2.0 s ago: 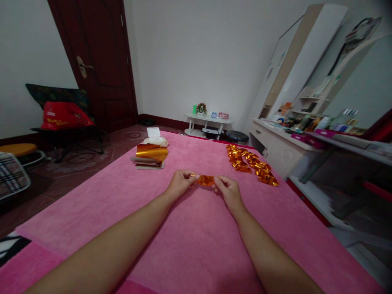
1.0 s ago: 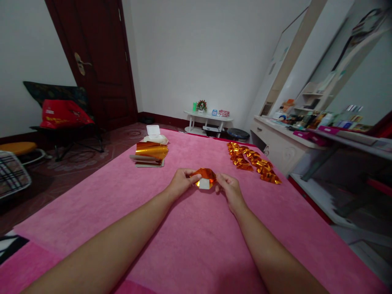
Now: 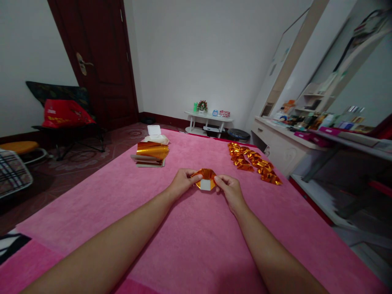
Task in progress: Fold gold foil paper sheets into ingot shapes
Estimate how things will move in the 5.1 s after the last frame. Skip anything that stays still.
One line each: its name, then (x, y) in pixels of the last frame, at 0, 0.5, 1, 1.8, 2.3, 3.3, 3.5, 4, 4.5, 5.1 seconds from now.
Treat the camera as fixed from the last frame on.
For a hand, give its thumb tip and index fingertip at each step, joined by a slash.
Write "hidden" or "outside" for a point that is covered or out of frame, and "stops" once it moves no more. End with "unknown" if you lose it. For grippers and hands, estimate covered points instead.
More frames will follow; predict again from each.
gold foil paper sheet: (206, 180) (208, 176) (208, 167) (205, 172) (207, 172) (207, 173) (208, 176) (209, 180) (210, 178) (206, 180)
left hand: (205, 177)/(204, 180) (200, 177)/(203, 176) (199, 167)/(205, 170) (203, 178)/(202, 179) (207, 184)/(203, 180) (206, 178)/(208, 177) (206, 179)/(204, 176) (206, 178)/(207, 178) (202, 174)/(206, 175) (203, 172)/(207, 173)
right hand: (216, 177)/(213, 180) (220, 179)/(217, 180) (223, 180)/(213, 174) (213, 181)/(215, 169) (216, 181)/(211, 179) (215, 180)/(214, 181) (213, 180)/(214, 184) (216, 178)/(215, 177) (220, 173)/(215, 176) (213, 179)/(213, 177)

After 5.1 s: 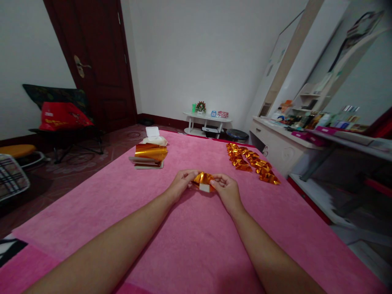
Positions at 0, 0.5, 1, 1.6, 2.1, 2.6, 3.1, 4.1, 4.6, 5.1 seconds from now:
gold foil paper sheet: (205, 181) (206, 184) (205, 185) (208, 183) (209, 192) (210, 182) (213, 190) (206, 172) (208, 173) (210, 183)
left hand: (201, 173)/(205, 174) (205, 186)/(206, 172) (206, 181)/(205, 176) (197, 180)/(201, 180) (208, 192)/(210, 183) (210, 188)/(209, 174) (212, 198)/(215, 185) (202, 173)/(206, 176) (204, 175)/(209, 179) (205, 178)/(211, 177)
right hand: (211, 180)/(211, 178) (214, 179)/(212, 177) (211, 179)/(209, 177) (220, 181)/(218, 170) (215, 179)/(217, 170) (217, 178)/(219, 170) (220, 177)/(220, 171) (212, 179)/(209, 180) (213, 177)/(210, 180) (221, 175)/(212, 175)

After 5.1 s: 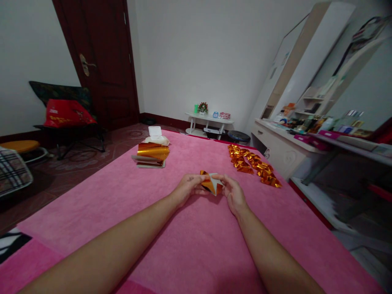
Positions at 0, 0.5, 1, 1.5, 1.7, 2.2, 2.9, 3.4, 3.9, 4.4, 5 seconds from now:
left hand: (207, 178)/(213, 178) (211, 187)/(212, 171) (208, 187)/(210, 170) (208, 182)/(210, 170) (211, 184)/(211, 171) (211, 188)/(209, 170) (210, 183)/(208, 172) (210, 182)/(207, 169) (206, 179)/(203, 166) (207, 182)/(204, 179) (205, 181)/(200, 182)
right hand: (223, 176)/(213, 176) (216, 185)/(214, 175) (213, 183)/(211, 180) (211, 182)/(211, 183) (212, 182)/(211, 183) (212, 182)/(211, 184) (216, 177)/(211, 182) (212, 184)/(211, 186) (212, 187)/(212, 188) (219, 178)/(217, 182) (226, 176)/(224, 173)

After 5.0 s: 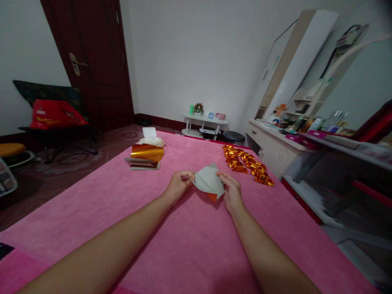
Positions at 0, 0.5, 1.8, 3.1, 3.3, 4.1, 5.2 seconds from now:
gold foil paper sheet: (209, 182) (210, 187) (202, 178) (199, 173) (202, 182) (199, 195) (199, 194)
left hand: (200, 182)/(194, 183) (197, 189)/(201, 191) (197, 181)/(196, 169) (189, 170)/(192, 167) (194, 176)/(199, 174) (192, 185)/(193, 181) (184, 212)/(197, 201)
right hand: (220, 176)/(218, 174) (220, 177)/(220, 173) (208, 183)/(208, 174) (207, 181)/(208, 175) (208, 180)/(218, 166) (211, 188)/(211, 193) (213, 204)/(211, 203)

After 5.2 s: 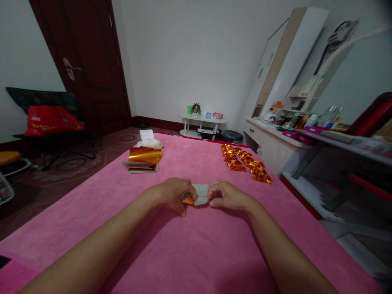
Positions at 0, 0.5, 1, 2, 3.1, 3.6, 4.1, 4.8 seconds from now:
left hand: (184, 214)/(196, 202) (190, 189)/(186, 193) (191, 192)/(185, 197) (187, 195)/(184, 185) (183, 190)/(188, 191) (187, 186)/(187, 184) (184, 185)/(184, 184) (187, 184)/(187, 180)
right hand: (212, 205)/(210, 203) (209, 191)/(214, 195) (210, 194)/(214, 200) (212, 196)/(212, 187) (216, 190)/(210, 192) (206, 189)/(206, 185) (205, 189)/(206, 188) (203, 189)/(202, 189)

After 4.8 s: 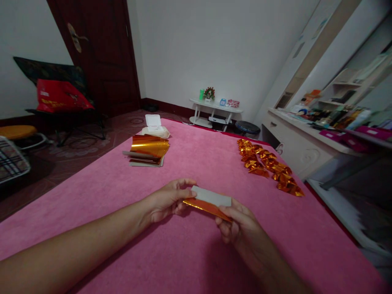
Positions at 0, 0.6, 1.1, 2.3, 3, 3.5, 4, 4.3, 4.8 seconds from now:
gold foil paper sheet: (209, 203) (211, 204) (210, 205) (210, 189) (215, 202) (213, 195) (216, 197) (210, 197) (211, 189)
left hand: (198, 193)/(197, 184) (201, 190)/(199, 197) (206, 197)/(201, 197) (203, 196)/(201, 184) (202, 199)/(212, 211) (204, 201)/(206, 194) (214, 207)/(221, 203) (206, 191)/(205, 199) (193, 194)/(203, 197)
right hand: (219, 205)/(216, 201) (216, 210)/(214, 205) (214, 211)/(213, 211) (228, 196)/(228, 189) (227, 198)/(224, 201) (224, 201)/(223, 210) (211, 213)/(209, 209) (227, 198)/(225, 193) (235, 194)/(214, 196)

